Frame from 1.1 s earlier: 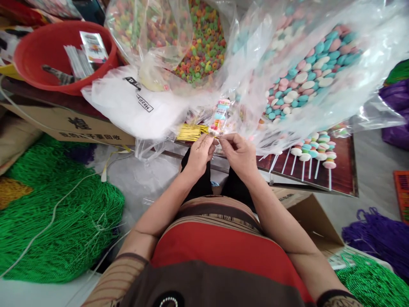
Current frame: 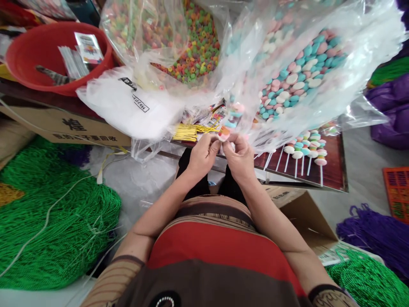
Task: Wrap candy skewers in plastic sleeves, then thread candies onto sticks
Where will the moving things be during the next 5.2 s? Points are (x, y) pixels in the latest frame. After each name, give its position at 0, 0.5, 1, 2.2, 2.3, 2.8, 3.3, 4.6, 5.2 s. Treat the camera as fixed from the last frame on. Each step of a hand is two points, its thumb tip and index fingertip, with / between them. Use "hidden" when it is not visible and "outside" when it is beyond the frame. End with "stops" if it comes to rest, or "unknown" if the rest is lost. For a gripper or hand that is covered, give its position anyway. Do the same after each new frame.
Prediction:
wrapped candy skewer: (230, 122) (218, 137) (214, 146) hidden hidden hidden hidden hidden hidden
pastel candy skewer: (321, 151) (321, 151) (321, 151) (321, 151) (321, 151) (323, 150) (333, 153) (291, 108) (296, 123)
printed clear plastic sleeve: hidden hidden hidden hidden hidden hidden hidden (247, 130) (247, 145)
left hand: (224, 140)/(219, 143) (209, 136)/(221, 158) (209, 127)/(217, 157) (204, 136)/(210, 134) (203, 134)/(209, 133) (216, 125)/(217, 124) (218, 118)/(215, 117) (232, 130)/(232, 133) (239, 133)/(237, 130)
right hand: (223, 140)/(224, 145) (231, 129)/(229, 136) (222, 142)/(220, 148) unknown

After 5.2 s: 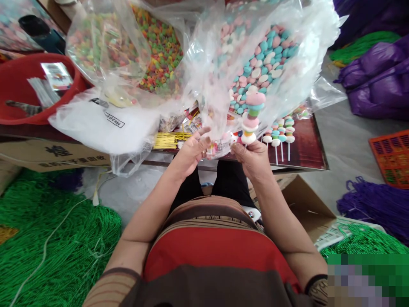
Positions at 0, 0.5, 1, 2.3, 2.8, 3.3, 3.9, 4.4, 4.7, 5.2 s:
pastel candy skewer: (252, 117) (256, 123) (253, 124) (260, 112) (236, 121) (247, 143) (233, 153) (237, 152) (233, 153) (237, 151)
printed clear plastic sleeve: (220, 143) (221, 150) (220, 149) (217, 146) (214, 150) (197, 145) (203, 146) (204, 146) stops
left hand: (209, 134)/(212, 131) (217, 147)/(208, 159) (211, 144)/(204, 156) (200, 138)/(193, 151) (205, 140)/(193, 151) (178, 129)/(177, 148) (183, 132)/(180, 148) (186, 135)/(182, 148) (187, 132)/(184, 146) (190, 135)/(185, 146)
right hand: (231, 143)/(236, 146) (233, 147)/(239, 152) (233, 141)/(234, 151) (239, 135)/(234, 141) (223, 137)/(228, 149) (256, 162)/(253, 167) (253, 167)/(247, 164) (256, 163)/(255, 168) (253, 162)/(251, 167) (259, 161)/(256, 162)

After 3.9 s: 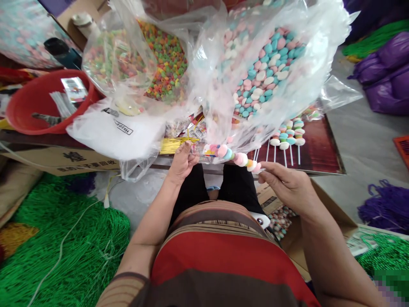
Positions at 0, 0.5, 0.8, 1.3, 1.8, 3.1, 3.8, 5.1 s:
pastel candy skewer: (238, 159) (242, 158) (239, 158) (243, 157) (241, 159) (232, 159) (216, 150) (211, 149)
printed clear plastic sleeve: (208, 151) (209, 151) (209, 152) (211, 151) (211, 155) (204, 152) (194, 111) (182, 115)
left hand: (188, 138)/(185, 153) (191, 141)/(187, 153) (192, 138)/(190, 151) (195, 141)/(190, 151) (196, 142)/(191, 152) (187, 132)/(198, 132) (209, 140)/(212, 137) (175, 134)/(192, 119)
right hand: (260, 173)/(254, 169) (263, 169)/(262, 173) (260, 167)/(258, 172) (266, 166)/(263, 167) (265, 167)/(259, 168) (255, 167)/(253, 168) (230, 168)/(225, 170) (224, 170)/(221, 173)

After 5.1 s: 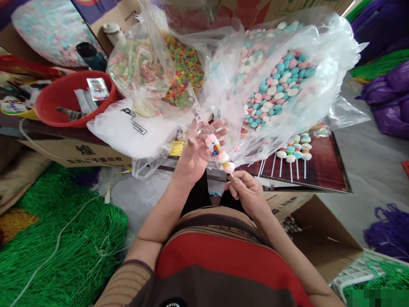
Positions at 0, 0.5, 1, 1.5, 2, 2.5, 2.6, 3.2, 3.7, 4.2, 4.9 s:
pastel candy skewer: (220, 155) (217, 158) (221, 156) (218, 151) (212, 146) (211, 146) (209, 142) (208, 140) (212, 143) (214, 148) (250, 167)
printed clear plastic sleeve: (202, 122) (193, 131) (197, 132) (201, 129) (190, 120) (200, 131) (204, 134) (208, 140) (212, 143) (214, 148) (250, 167)
left hand: (197, 139)/(209, 126) (192, 130)/(197, 133) (202, 131)/(205, 137) (220, 135)/(221, 137) (208, 128)/(210, 128) (220, 137)/(220, 152) (230, 150)/(228, 160) (222, 144)/(223, 145) (231, 162)/(225, 173) (215, 151)/(224, 148) (246, 192)/(241, 200)
right hand: (232, 177)/(227, 179) (235, 173)/(229, 183) (237, 171)/(233, 178) (237, 168)/(229, 175) (230, 173)/(225, 171) (228, 173)/(222, 177) (230, 171)/(223, 178) (227, 172)/(225, 175) (230, 175)/(231, 155) (228, 175)/(220, 168) (257, 176)/(231, 157)

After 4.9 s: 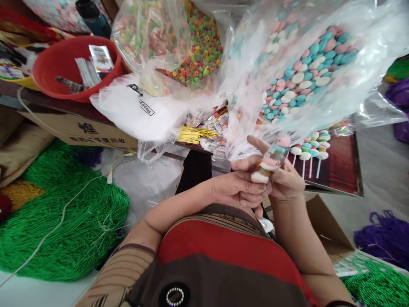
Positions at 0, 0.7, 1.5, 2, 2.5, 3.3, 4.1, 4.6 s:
pastel candy skewer: (271, 159) (238, 128) (185, 113) (208, 116) (220, 115) (234, 126) (203, 152) (202, 146)
printed clear plastic sleeve: (271, 159) (238, 128) (185, 112) (208, 114) (220, 115) (235, 123) (203, 152) (202, 146)
gold twist tie: hidden hidden (208, 129) (211, 133) (217, 136) (226, 144) (222, 146) (219, 148)
left hand: (266, 186)/(254, 193) (226, 143)/(219, 150) (188, 120)/(192, 136) (210, 127)/(206, 138) (217, 130)/(213, 143) (224, 137)/(221, 155) (183, 117)/(217, 142) (187, 111)/(213, 145)
right hand: (283, 170)/(248, 147) (227, 131)/(226, 129) (211, 120)/(207, 124) (214, 134)/(213, 137) (219, 138)/(216, 140) (223, 142)/(227, 144) (218, 141)/(219, 145) (220, 148)/(219, 150)

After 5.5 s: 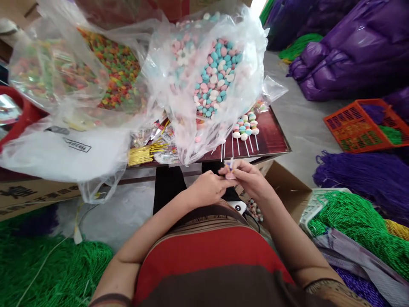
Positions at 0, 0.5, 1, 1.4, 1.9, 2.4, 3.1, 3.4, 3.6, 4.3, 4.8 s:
pastel candy skewer: (230, 173) (280, 197) hidden hidden hidden hidden hidden hidden hidden hidden hidden
printed clear plastic sleeve: (230, 173) (280, 199) hidden hidden hidden hidden hidden hidden hidden hidden hidden
printed clear plastic sleeve: hidden hidden hidden hidden (156, 133) (187, 146) (184, 153) (166, 141) (151, 135) (174, 150) (198, 155)
bunch of printed plastic sleeves: hidden hidden (164, 150) (164, 150) (165, 148) (186, 167) (185, 168) (166, 162) (164, 156) hidden hidden
left hand: (224, 186)/(237, 185) (177, 161)/(186, 156) (158, 142)/(160, 138) (150, 130)/(151, 130) (146, 126)/(147, 129) (182, 157)/(175, 143) (182, 150)/(172, 136) (156, 142)/(158, 146) (130, 140)/(137, 148) (172, 150)/(171, 158) (194, 153)/(192, 159)
right hand: (232, 169)/(234, 171) (276, 186)/(279, 188) unknown

